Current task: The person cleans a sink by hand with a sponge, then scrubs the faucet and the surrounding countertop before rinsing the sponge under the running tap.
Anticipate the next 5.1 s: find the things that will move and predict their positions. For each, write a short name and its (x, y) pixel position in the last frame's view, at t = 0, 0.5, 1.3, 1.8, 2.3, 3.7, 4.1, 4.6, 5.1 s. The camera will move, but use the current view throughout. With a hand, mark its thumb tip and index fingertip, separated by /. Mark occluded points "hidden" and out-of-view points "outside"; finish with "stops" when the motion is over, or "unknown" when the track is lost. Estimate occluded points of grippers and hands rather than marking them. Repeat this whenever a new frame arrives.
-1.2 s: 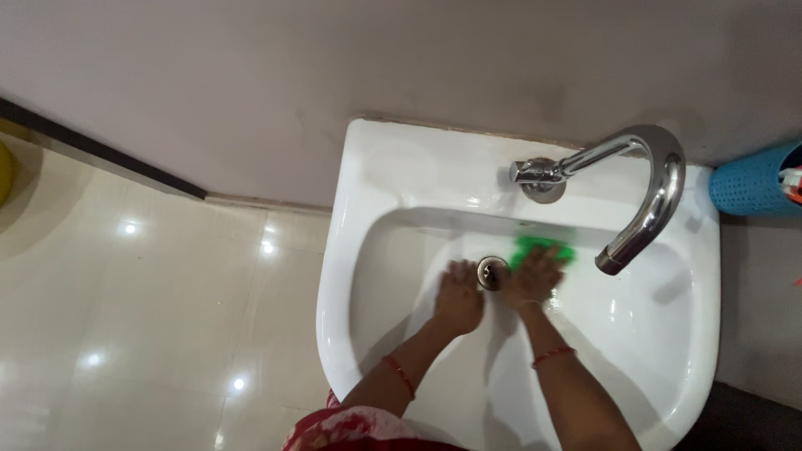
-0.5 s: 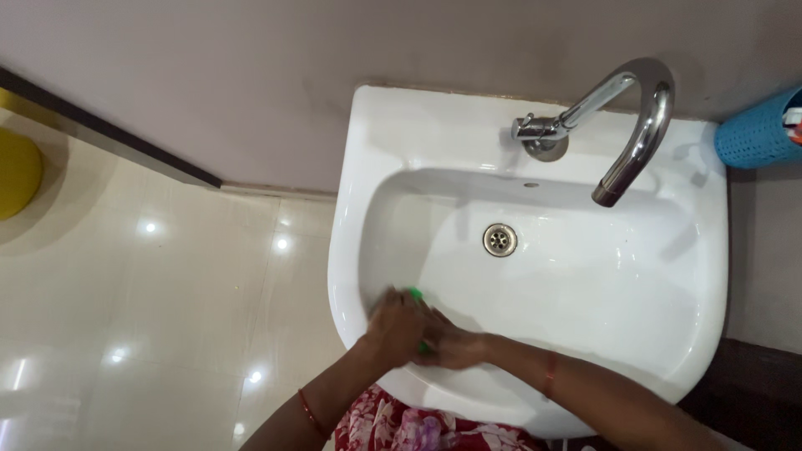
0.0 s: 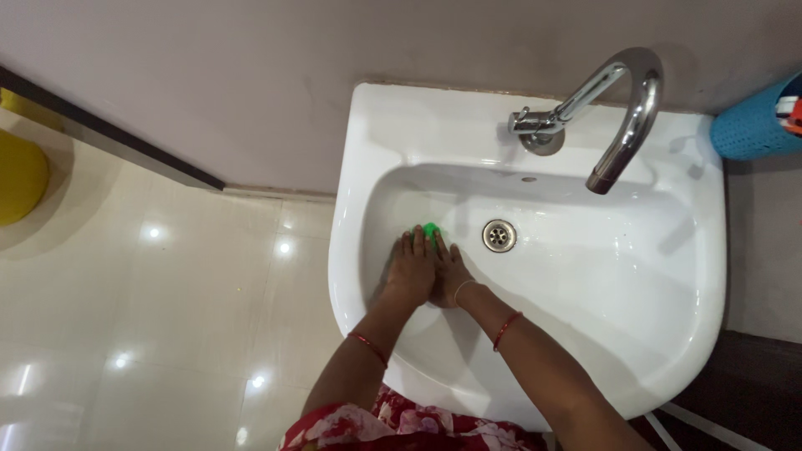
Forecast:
green scrub sponge: (429, 239) (544, 288) (423, 272) (533, 301) (430, 296) (494, 373) (615, 352) (565, 365) (429, 343)
left hand: (426, 275)/(427, 236) (525, 325)/(527, 290) (415, 305)/(415, 267) (526, 341)/(523, 306) (422, 325)/(415, 319) (519, 410)/(490, 359) (646, 408)/(600, 341) (573, 368)/(536, 327) (456, 362)/(430, 310)
right hand: (419, 292)/(416, 246) (529, 332)/(533, 283) (405, 327)/(404, 272) (525, 347)/(521, 308) (413, 336)/(412, 292) (482, 396)/(478, 357) (606, 370)/(603, 341) (553, 374)/(541, 333) (430, 365)/(432, 307)

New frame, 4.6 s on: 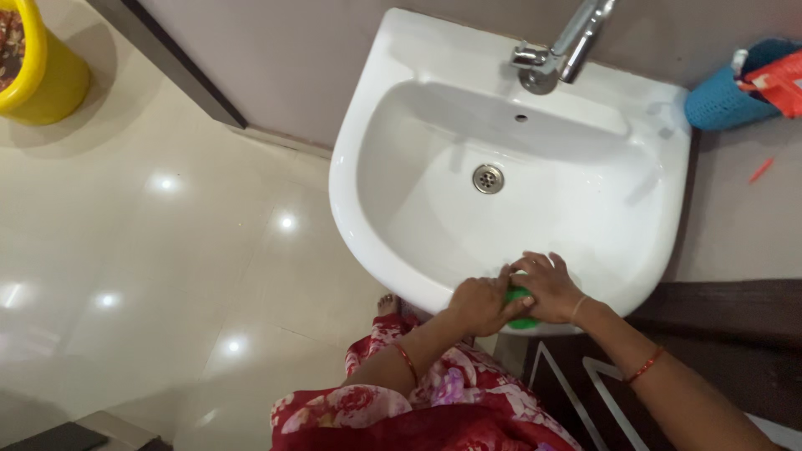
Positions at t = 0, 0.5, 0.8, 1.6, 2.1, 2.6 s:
green scrub sponge: (520, 307) (401, 266) hidden hidden (374, 204) (367, 135)
left hand: (525, 303)/(501, 273) (422, 276)/(407, 235) (380, 212)/(378, 196) (367, 192)/(374, 167) (373, 194)/(371, 166) (363, 154)/(346, 126)
right hand: (509, 315)/(504, 279) (399, 288)/(409, 239) (360, 239)/(373, 202) (353, 223)/(375, 173) (362, 227)/(377, 172) (355, 159)/(350, 135)

